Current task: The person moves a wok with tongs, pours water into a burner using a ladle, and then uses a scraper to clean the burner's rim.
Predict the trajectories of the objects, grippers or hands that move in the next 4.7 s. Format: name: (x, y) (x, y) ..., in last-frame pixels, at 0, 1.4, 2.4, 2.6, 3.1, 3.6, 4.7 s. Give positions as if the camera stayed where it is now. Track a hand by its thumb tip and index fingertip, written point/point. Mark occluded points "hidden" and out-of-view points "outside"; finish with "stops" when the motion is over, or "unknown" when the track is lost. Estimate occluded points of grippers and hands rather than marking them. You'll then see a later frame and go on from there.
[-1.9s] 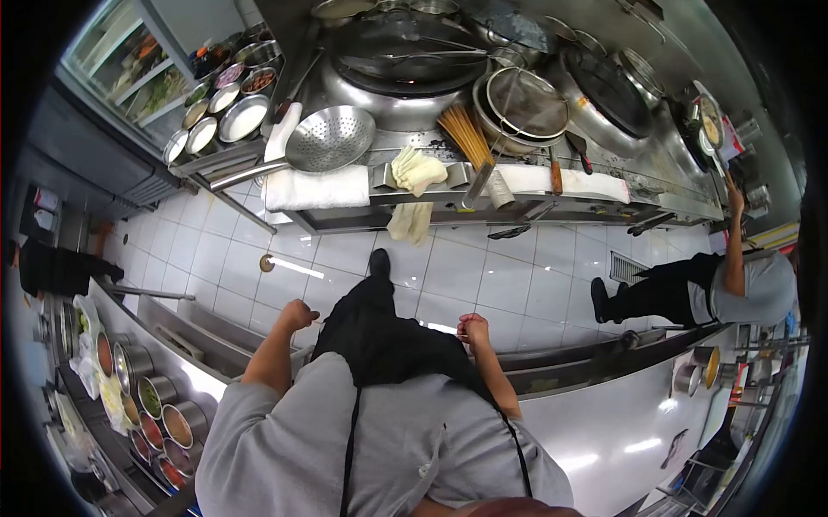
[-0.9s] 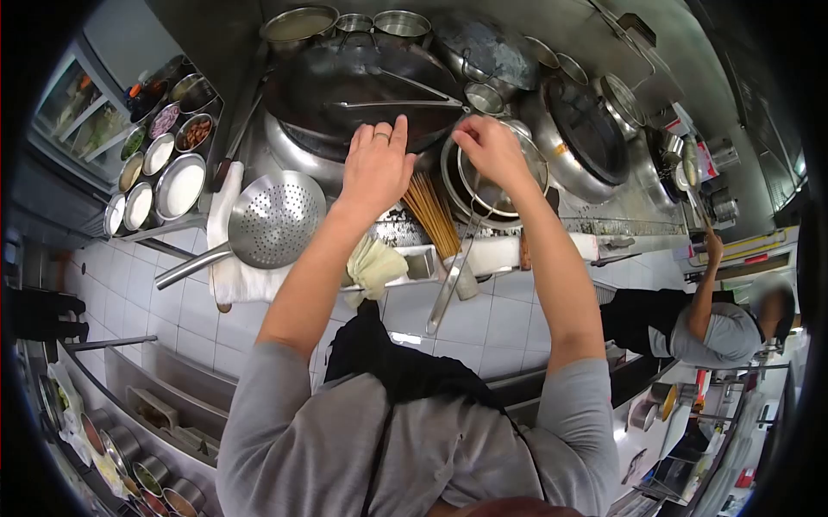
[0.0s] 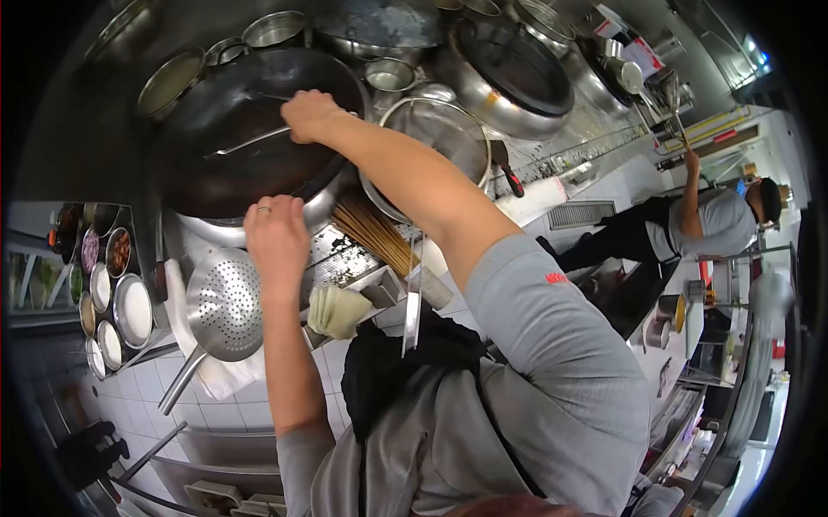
metal tongs: (269, 124) (613, 241) (529, 162) (370, 247) (206, 313) (210, 311) (222, 327)
left hand: (297, 202)/(290, 205) (291, 195)/(282, 197) (499, 278)/(456, 212) (439, 310)/(364, 261) (254, 338)/(207, 336) (250, 335)/(208, 321) (302, 272)/(289, 255)
right hand: (299, 133)/(294, 119) (605, 246)/(598, 237) (525, 273)/(530, 240) (449, 342)/(444, 304) (456, 301)/(447, 282) (469, 297)/(463, 285) (517, 344)/(518, 346)

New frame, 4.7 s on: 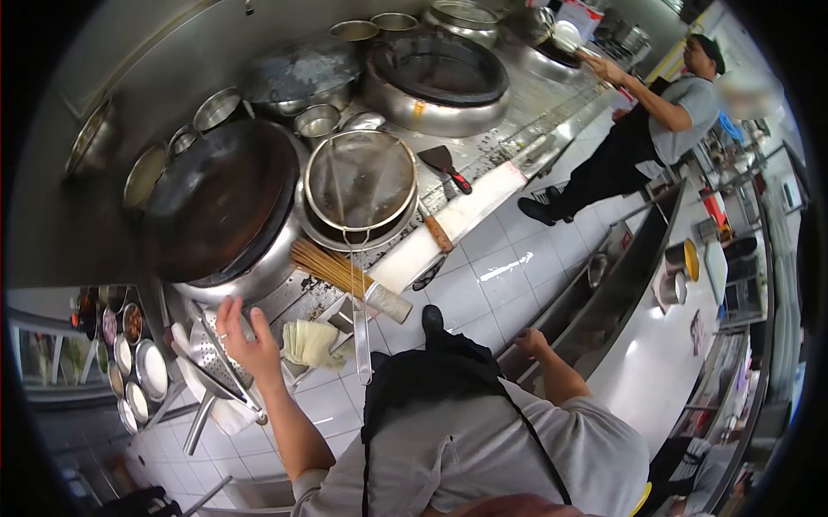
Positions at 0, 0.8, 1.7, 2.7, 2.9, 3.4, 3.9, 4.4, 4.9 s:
left hand: (253, 310)/(239, 298) (453, 308)/(458, 294) (437, 432)/(449, 421) (361, 388)/(357, 380) (369, 395)/(368, 386) (324, 408)/(322, 404) (335, 405)/(341, 399) stops
right hand: (516, 340)/(518, 343) (498, 322)/(499, 320) (555, 406)/(567, 403) (539, 433)/(545, 433) stops

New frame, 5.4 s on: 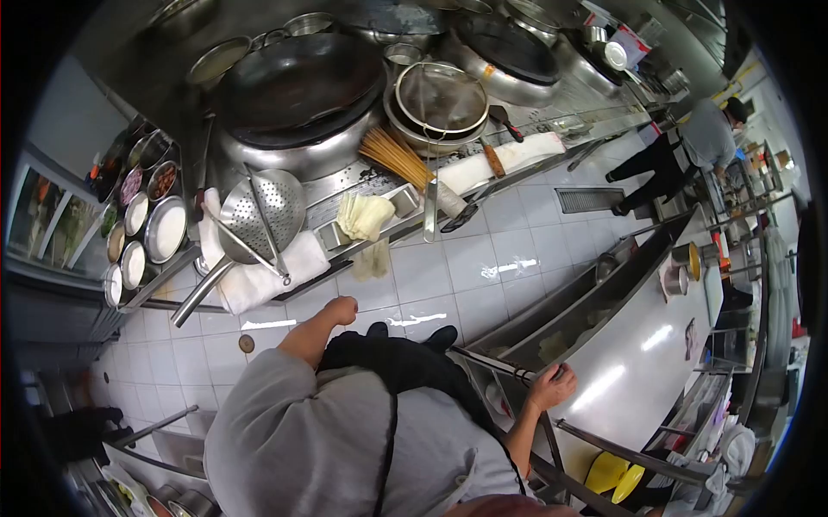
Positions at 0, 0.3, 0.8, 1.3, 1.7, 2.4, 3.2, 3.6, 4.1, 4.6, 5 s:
steel ladle with wooden handle: (484, 142) (484, 142) (484, 142) (484, 142) (484, 142) (484, 142) (488, 102) (516, 90) (569, 47) (577, 32) (579, 30)
left hand: (349, 315)/(354, 312) (351, 315)/(356, 311) (360, 315)/(365, 312) (366, 264)/(369, 262) (465, 181)/(466, 172) (536, 138)/(537, 133) (511, 157)/(496, 151) (553, 151)/(546, 146) (565, 113)/(559, 111) (576, 126)/(572, 127) (570, 139)/(567, 141)
right hand: (558, 366)/(565, 366) (558, 367)/(565, 366) (558, 365)/(565, 365) (502, 272)/(505, 265) (503, 258)/(500, 256) (544, 221)/(541, 223) (563, 166)/(556, 168) (548, 138)/(538, 144) (583, 75)/(575, 69) (578, 44)/(578, 41) (586, 32)/(587, 35)

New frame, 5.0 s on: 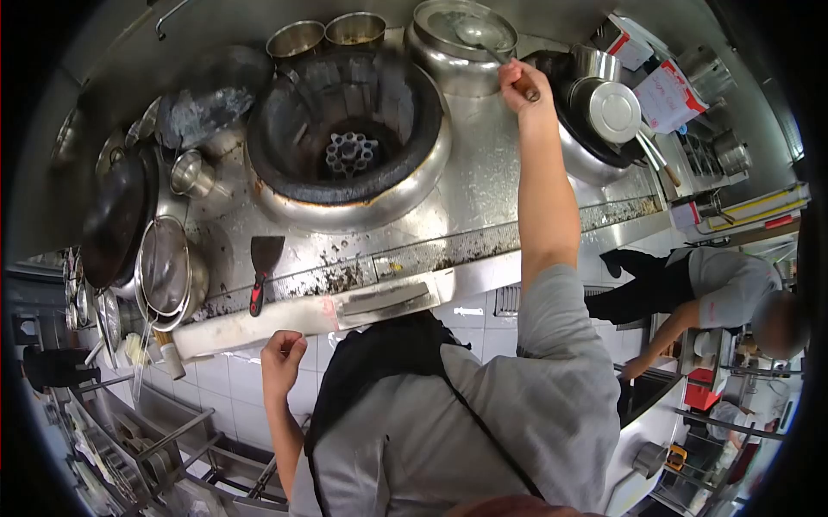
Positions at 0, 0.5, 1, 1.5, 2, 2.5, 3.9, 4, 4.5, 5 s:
steel ladle with wooden handle: (498, 57) (539, 114) (527, 84) (506, 70) (520, 166) (508, 219) (522, 231) stops
scraper with red and black handle: (263, 269) (263, 269) (263, 269) (263, 269) (263, 269) (261, 270) (401, 255) (403, 251) (432, 234) (464, 264)
left hand: (301, 340)/(299, 339) (305, 402)/(306, 407) (290, 375)/(294, 375) (309, 414)/(310, 417) (302, 377)/(306, 379) (246, 297)/(240, 300) (320, 323)/(321, 312) (309, 315)/(311, 304) (262, 267)/(263, 255) (158, 162)/(163, 166)
right hand: (512, 58)/(514, 66) (549, 133)/(550, 139) (526, 124)/(529, 109) (514, 71)/(518, 80) (541, 188)/(531, 187) (512, 278)/(523, 250) (386, 282)/(383, 285) (390, 282)/(389, 286) (427, 261)/(431, 251) (448, 286)/(456, 279)

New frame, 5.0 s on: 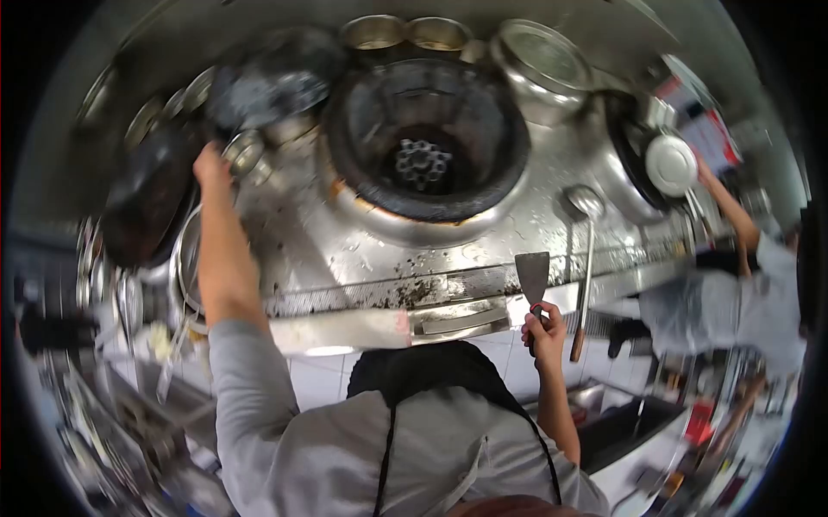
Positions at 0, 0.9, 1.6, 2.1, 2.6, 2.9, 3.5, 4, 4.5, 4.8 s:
scraper with red and black handle: (534, 292) (529, 175) (521, 167) (524, 165) (520, 172) (521, 172) (525, 149) (526, 161) (524, 141) (523, 142)
left hand: (212, 140)/(218, 145) (248, 199)/(250, 188) (336, 300)/(317, 295) (338, 310)/(322, 300) (334, 311)/(320, 301) stops
right hand: (528, 314)/(534, 307) (545, 194)/(544, 183) (552, 191)/(549, 184) (548, 198)/(546, 191) (543, 204)/(543, 198) (543, 194)/(543, 190) (547, 173)/(544, 168) (541, 187)/(539, 175) (541, 164)/(539, 156) (543, 165)/(539, 158)

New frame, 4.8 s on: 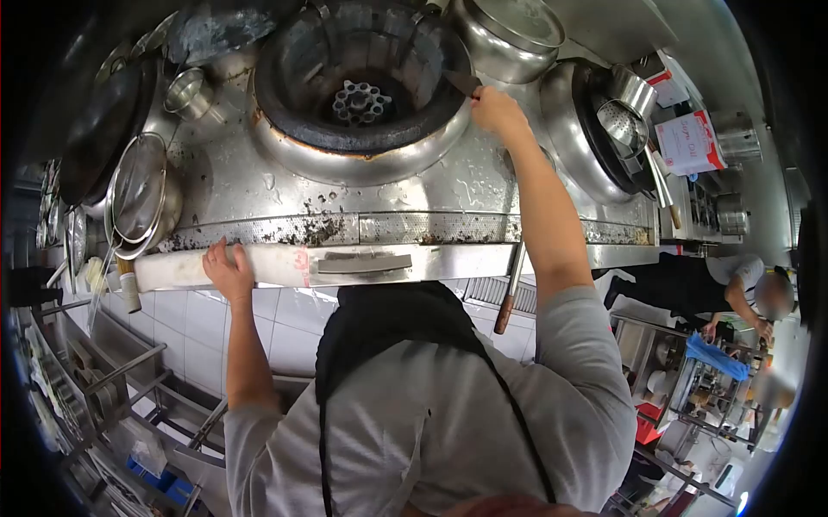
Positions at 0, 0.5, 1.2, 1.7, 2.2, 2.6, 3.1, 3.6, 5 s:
scraper with red and black handle: (467, 88) (470, 104) (461, 120) (470, 100) (459, 115) (461, 125) (470, 121) (477, 125) (475, 111)
left hand: (235, 246)/(224, 238) (234, 246)/(222, 238) (237, 245)/(225, 238) (237, 245)/(224, 238) (238, 244)/(226, 237) (230, 246)/(220, 237) (463, 157)/(487, 120) (484, 140)/(498, 124) (486, 128)/(496, 113)
right hand: (475, 104)/(475, 99) (481, 119)/(480, 110) (469, 140)/(472, 133) (475, 119)/(477, 111) (466, 131)/(468, 123) (464, 161)/(467, 129) (474, 152)/(471, 132) (483, 145)/(478, 139) (489, 142)/(483, 134)

